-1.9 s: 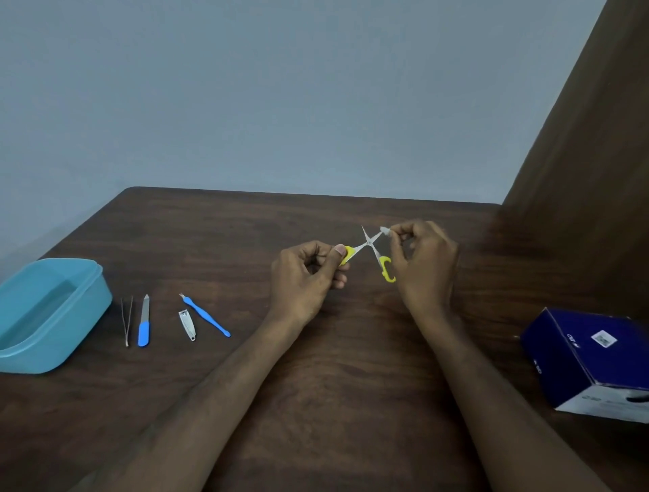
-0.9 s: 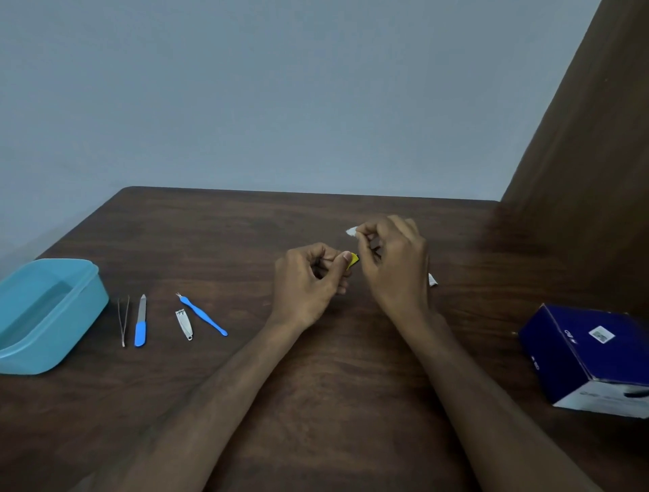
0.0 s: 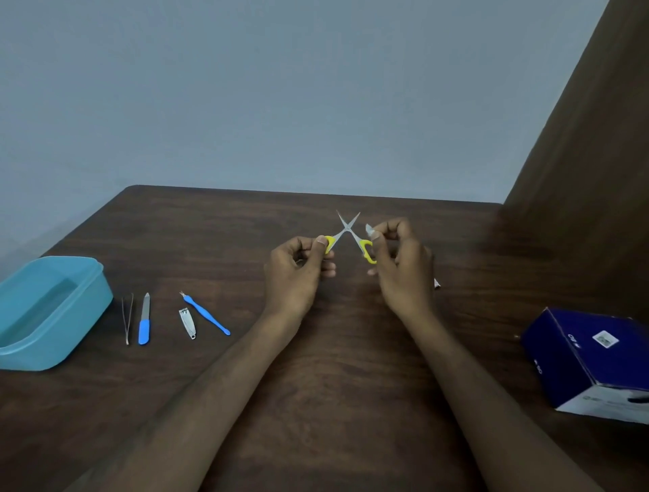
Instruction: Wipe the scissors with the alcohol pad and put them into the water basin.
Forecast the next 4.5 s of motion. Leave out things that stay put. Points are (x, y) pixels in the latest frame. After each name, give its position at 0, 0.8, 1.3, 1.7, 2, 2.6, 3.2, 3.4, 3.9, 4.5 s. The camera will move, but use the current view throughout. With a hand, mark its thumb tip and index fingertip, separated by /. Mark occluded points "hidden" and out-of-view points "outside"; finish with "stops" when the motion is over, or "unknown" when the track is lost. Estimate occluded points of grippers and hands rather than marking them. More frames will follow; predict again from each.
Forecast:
small yellow-handled scissors: (348, 231) (330, 242) (335, 245) (334, 246) (333, 247) (322, 242) (321, 235) (326, 234) (327, 228) (356, 250)
white alcohol pad: (370, 231) (344, 247) (351, 240) (347, 259) (343, 262) (350, 270) (342, 250) (345, 249) (363, 240) (382, 231)
left hand: (320, 238)/(326, 248) (295, 228)/(302, 231) (311, 225)/(312, 237) (315, 227)/(312, 236) (314, 228)/(312, 235) (297, 224)/(294, 231) (289, 228)/(297, 228) (300, 229)/(288, 228) (337, 242)/(335, 230) (333, 244)/(350, 265)
right hand: (376, 231)/(376, 237) (347, 255)/(348, 255) (359, 245)/(361, 246) (354, 265)/(355, 265) (348, 264)/(349, 265) (356, 271)/(356, 274) (345, 255)/(348, 256) (356, 248)/(356, 252) (341, 265)/(341, 260) (383, 237)/(386, 238)

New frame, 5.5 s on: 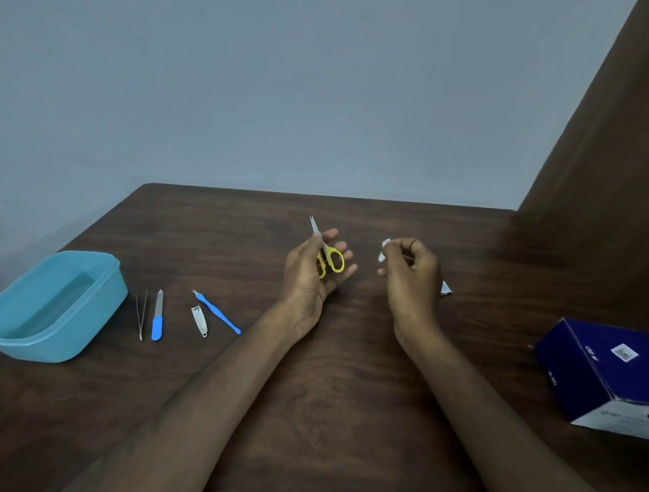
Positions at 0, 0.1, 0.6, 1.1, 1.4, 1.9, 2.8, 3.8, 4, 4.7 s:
small yellow-handled scissors: (324, 251) (323, 252) (330, 251) (332, 251) (336, 253) (362, 246) (363, 243) (373, 259) (368, 264) (369, 252)
white alcohol pad: (384, 249) (380, 250) (366, 237) (365, 245) (371, 250) (385, 241) (374, 237) (376, 232) (368, 239) (368, 241)
left hand: (318, 233)/(339, 235) (305, 231)/(342, 235) (328, 237)/(349, 230) (325, 244)/(328, 235) (329, 244)/(338, 244) (335, 245)/(348, 241) (355, 260)/(357, 261) (363, 271)/(364, 271) (363, 271)/(364, 270) (359, 264)/(361, 266)
right hand: (387, 238)/(382, 250) (382, 242)/(378, 252) (367, 242)/(369, 242) (371, 250)/(377, 240) (370, 248)/(372, 251) (385, 244)/(387, 242) (380, 245)/(375, 239) (383, 240)/(382, 241) (376, 247)/(374, 246) (376, 246)/(376, 247)

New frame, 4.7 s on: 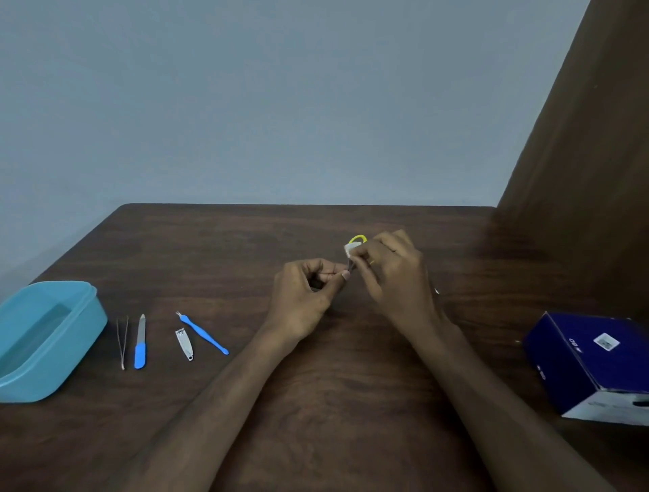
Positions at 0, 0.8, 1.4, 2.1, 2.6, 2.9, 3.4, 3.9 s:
small yellow-handled scissors: (354, 260) (353, 259) (353, 260) (351, 261) (343, 256) (342, 252) stops
white alcohol pad: (352, 250) (364, 248) (367, 242) (367, 241) (349, 252) (355, 254) (335, 266) (346, 251)
left hand: (344, 273)/(346, 274) (344, 271)/(346, 275) (344, 272)/(347, 275) (341, 272)/(345, 276) (336, 268)/(339, 270) (332, 264)/(335, 267) stops
right hand: (360, 253)/(360, 255) (368, 248)/(376, 252) (370, 247)/(379, 250) (368, 247)/(375, 251) (351, 256)/(356, 260) (362, 258)/(367, 262) (346, 268)/(347, 272) (352, 256)/(353, 260)

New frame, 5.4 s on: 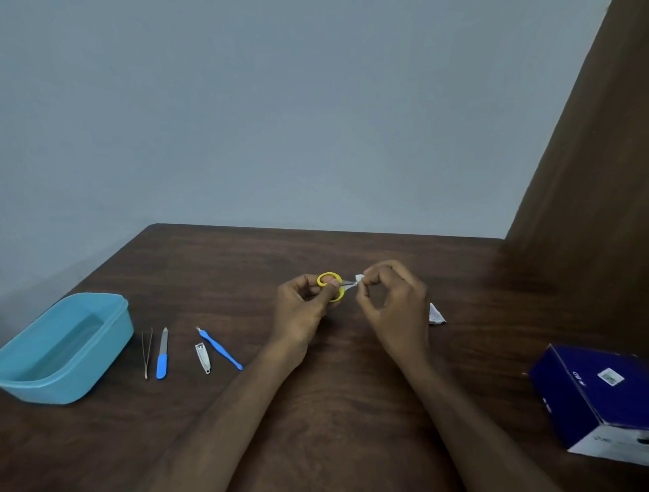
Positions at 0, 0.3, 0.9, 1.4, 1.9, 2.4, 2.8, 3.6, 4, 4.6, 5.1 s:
small yellow-handled scissors: (342, 285) (346, 290) (346, 286) (345, 285) (347, 283) (346, 285) (354, 288) (361, 291) (362, 293) (353, 288) (363, 293)
white alcohol pad: (360, 278) (361, 279) (370, 272) (377, 262) (379, 269) (353, 288) (360, 277) (367, 276) (373, 276) (389, 268) (403, 284)
left hand: (336, 285)/(335, 285) (342, 288)/(339, 288) (339, 287)/(335, 289) (337, 284)/(334, 288) (331, 279)/(327, 283) (326, 276)/(325, 282) (333, 277)/(331, 285) (340, 278)/(337, 286) (341, 279)/(339, 286) (331, 275)/(329, 284) (341, 278)/(338, 286)
right hand: (370, 284)/(371, 288) (370, 284)/(370, 285) (376, 275)/(381, 277) (383, 265)/(392, 275) (385, 267)/(392, 270) (358, 284)/(359, 281) (366, 275)/(373, 276) (373, 274)/(387, 263) (376, 273)/(389, 261) (394, 265)/(411, 261) (403, 277)/(407, 270)

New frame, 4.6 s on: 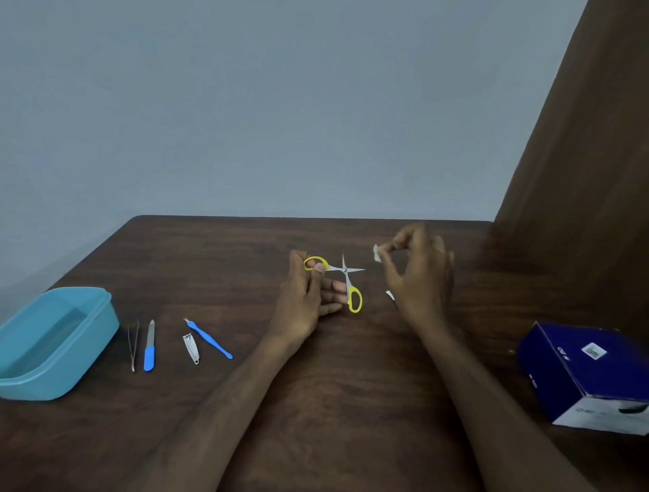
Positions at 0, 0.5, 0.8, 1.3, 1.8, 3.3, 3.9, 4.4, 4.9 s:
small yellow-handled scissors: (342, 274) (351, 278) (358, 284) (339, 269) (336, 269) (322, 250) (341, 270) (319, 248) (296, 258)
white alcohol pad: (377, 253) (392, 268) (374, 278) (379, 249) (343, 274) (350, 282) (342, 286) (334, 290) (306, 286)
left hand: (320, 261)/(318, 270) (329, 264)/(326, 272) (336, 267)/(331, 273) (316, 257)/(314, 266) (319, 259)/(315, 267) (299, 245)/(301, 252) (327, 266)/(332, 265) (305, 252)/(310, 248) (289, 260)/(285, 255)
right hand: (383, 249)/(400, 244) (392, 261)/(396, 254) (375, 274)/(379, 260) (385, 249)/(381, 247) (347, 280)/(347, 272) (348, 285)/(339, 279) (340, 287)/(340, 290) (337, 287)/(332, 283) (304, 287)/(302, 285)

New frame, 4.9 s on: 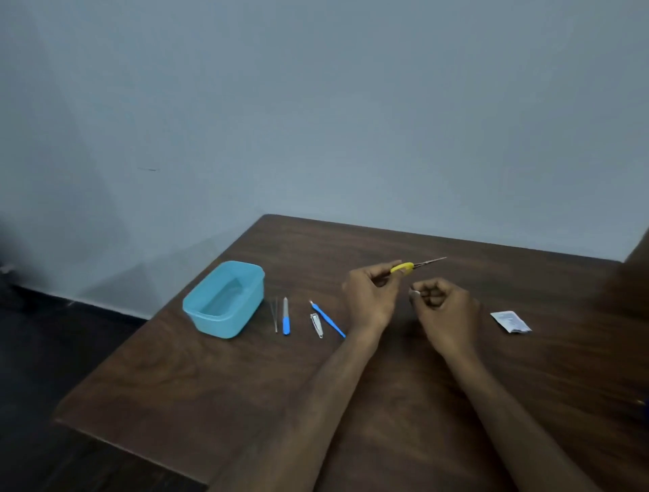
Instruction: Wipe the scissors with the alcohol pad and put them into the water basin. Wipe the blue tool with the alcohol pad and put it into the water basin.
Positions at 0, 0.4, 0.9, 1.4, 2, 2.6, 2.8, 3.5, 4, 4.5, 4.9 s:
small yellow-handled scissors: (414, 266) (244, 261) (228, 283) (224, 296) (218, 312) stops
white alcohol pad: (416, 292) (320, 289) (295, 297) (303, 292) (333, 278) (406, 297) (418, 295) (467, 285) (471, 276) (448, 285) (447, 284)
blue cuticle pusher tool: (329, 320) (329, 320) (329, 320) (329, 320) (329, 320) (347, 329) (382, 337) (436, 320) (423, 288) (431, 289) (434, 292)
left hand: (406, 267)/(401, 263) (236, 266)/(235, 258) (217, 283)/(217, 272) (225, 298)/(222, 290) (302, 296)/(302, 295) (342, 317)/(344, 315) (381, 326)/(384, 322) (444, 329)/(425, 316) (412, 287)/(413, 303) (422, 292)/(424, 295) (430, 295)/(432, 298)
right hand: (413, 293)/(413, 290) (324, 292)/(319, 291) (297, 301)/(293, 301) (307, 296)/(302, 295) (336, 279)/(335, 278) (407, 297)/(410, 299) (419, 293)/(422, 295) (471, 284)/(471, 286) (480, 280)/(481, 277) (452, 279)/(452, 280) (449, 281)/(448, 281)

